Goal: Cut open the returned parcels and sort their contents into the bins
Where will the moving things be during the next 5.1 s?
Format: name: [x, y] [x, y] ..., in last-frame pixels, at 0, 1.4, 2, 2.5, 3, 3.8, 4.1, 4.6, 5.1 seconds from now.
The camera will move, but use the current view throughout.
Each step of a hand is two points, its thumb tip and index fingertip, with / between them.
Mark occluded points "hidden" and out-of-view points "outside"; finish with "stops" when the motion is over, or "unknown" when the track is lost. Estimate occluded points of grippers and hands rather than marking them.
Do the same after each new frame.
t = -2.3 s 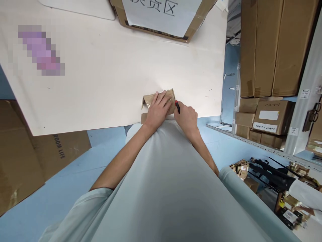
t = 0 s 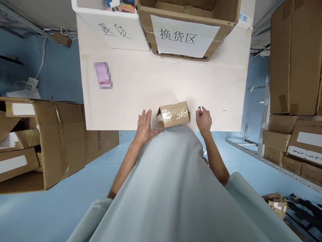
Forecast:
small cardboard box: [174, 115] [166, 110] [165, 110] [167, 107] [166, 110] [167, 104] [168, 104] [167, 105] [166, 117]
red and black utility knife: [200, 112] [201, 119] stops
translucent white wrapping sheet: hidden hidden hidden [166, 107] [166, 107] [167, 107] [169, 107] [167, 106] [156, 90]
left hand: [164, 130]/[152, 110] [155, 113]/[148, 109] [155, 117]/[151, 117] [155, 120]/[149, 108] [165, 117]/[168, 114] [167, 112]/[170, 110] [167, 112]/[169, 111] [165, 107]/[167, 108] [155, 95]/[156, 95]
right hand: [198, 112]/[201, 108] [186, 107]/[184, 107] [179, 110]/[178, 102] [182, 92]/[183, 94] [171, 112]/[167, 111] [177, 119]/[176, 98] [177, 120]/[176, 99] [174, 119]/[176, 97] [176, 104]/[181, 94]

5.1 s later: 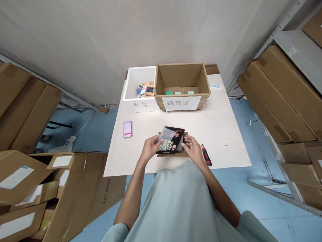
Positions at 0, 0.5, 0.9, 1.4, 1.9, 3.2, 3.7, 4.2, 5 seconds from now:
black crossword book: [171, 141] [177, 140] [185, 128] [180, 124] [179, 115] [179, 126] [181, 130] [180, 138] [177, 137]
translucent white wrapping sheet: [166, 137] [163, 144] [169, 151] [157, 147] stops
left hand: [166, 139]/[166, 139] [164, 141]/[164, 139] [167, 143]/[169, 138] [168, 135]/[172, 134] [177, 136]/[177, 130] [183, 146]/[184, 140] [171, 143]/[168, 132] [164, 143]/[160, 143] [159, 139]/[161, 135]
right hand: [181, 144]/[184, 136] [184, 138]/[185, 137] [196, 130]/[195, 128] [194, 127]/[192, 123] [178, 131]/[179, 122] [178, 139]/[178, 139] [190, 136]/[185, 131] [188, 143]/[183, 137] [190, 133]/[187, 132]

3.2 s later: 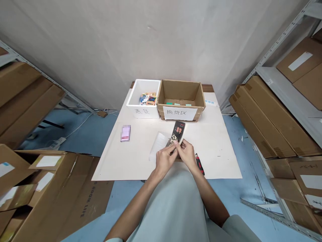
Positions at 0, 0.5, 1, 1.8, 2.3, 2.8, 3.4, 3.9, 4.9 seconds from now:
small cardboard box: [170, 157] [170, 157] [170, 157] [170, 157] [170, 157] [170, 157] [170, 157] [171, 151] [171, 150]
black crossword book: [177, 134] [178, 138] [176, 144] [173, 144] [169, 139] [164, 137] [152, 99] [148, 101] [148, 101]
translucent white wrapping sheet: [158, 146] [158, 146] [158, 146] [158, 146] [158, 146] [158, 146] [158, 146] [158, 150] [170, 146]
left hand: [180, 148]/[180, 144] [170, 142]/[168, 134] [165, 140]/[160, 141] [161, 137]/[162, 136] [157, 125]/[152, 132] [138, 131]/[144, 126] [127, 104]/[128, 98] [157, 151]/[158, 142] [164, 151]/[167, 147]
right hand: [176, 141]/[175, 142] [187, 138]/[182, 135] [185, 142]/[181, 138] [187, 136]/[184, 136] [175, 125]/[177, 134] [155, 129]/[160, 127] [142, 98]/[149, 96] [175, 138]/[179, 138] [166, 153]/[164, 152]

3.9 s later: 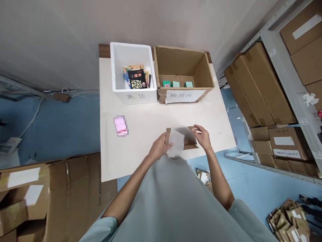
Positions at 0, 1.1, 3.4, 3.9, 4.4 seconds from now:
small cardboard box: [183, 138] [179, 136] outside hidden hidden
translucent white wrapping sheet: [176, 143] [183, 134] outside hidden hidden
left hand: [172, 143]/[168, 133] [177, 140]/[178, 135] outside [220, 205]/[219, 204] [164, 189]/[163, 181]
right hand: [191, 128]/[192, 125] [177, 140]/[174, 139] outside [227, 221]/[219, 213] [186, 182]/[184, 175]

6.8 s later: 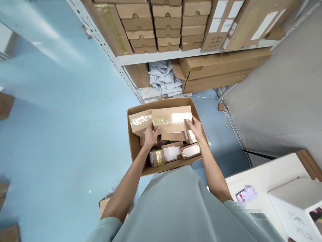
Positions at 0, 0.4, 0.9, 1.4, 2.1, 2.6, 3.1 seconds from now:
long taped cardboard parcel: [172, 120] [189, 145] [248, 236] outside outside outside outside
left hand: [161, 125]/[156, 121] [166, 143]/[166, 129] [227, 230]/[231, 206] outside outside [203, 207]/[205, 199] [142, 141]/[140, 134]
right hand: [187, 119]/[186, 115] [210, 166]/[210, 153] outside outside outside outside/[246, 238] [177, 158]/[179, 152]

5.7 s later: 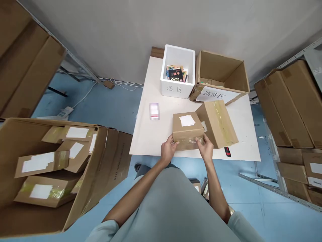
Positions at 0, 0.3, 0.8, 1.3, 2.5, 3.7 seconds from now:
short taped cardboard parcel: [188, 130] [190, 123] [189, 121] [206, 116] stops
flat parcel with yellow tape and white label: [45, 191] [45, 191] [45, 191] [45, 191] [30, 197] outside
left hand: [177, 142]/[176, 133] [183, 142]/[180, 139] [158, 157]/[157, 155] [81, 182]/[89, 178] [60, 201]/[56, 205] outside
right hand: [196, 138]/[199, 132] [197, 131]/[197, 124] [173, 139]/[173, 134] [95, 161]/[97, 157] [65, 182]/[69, 180] outside

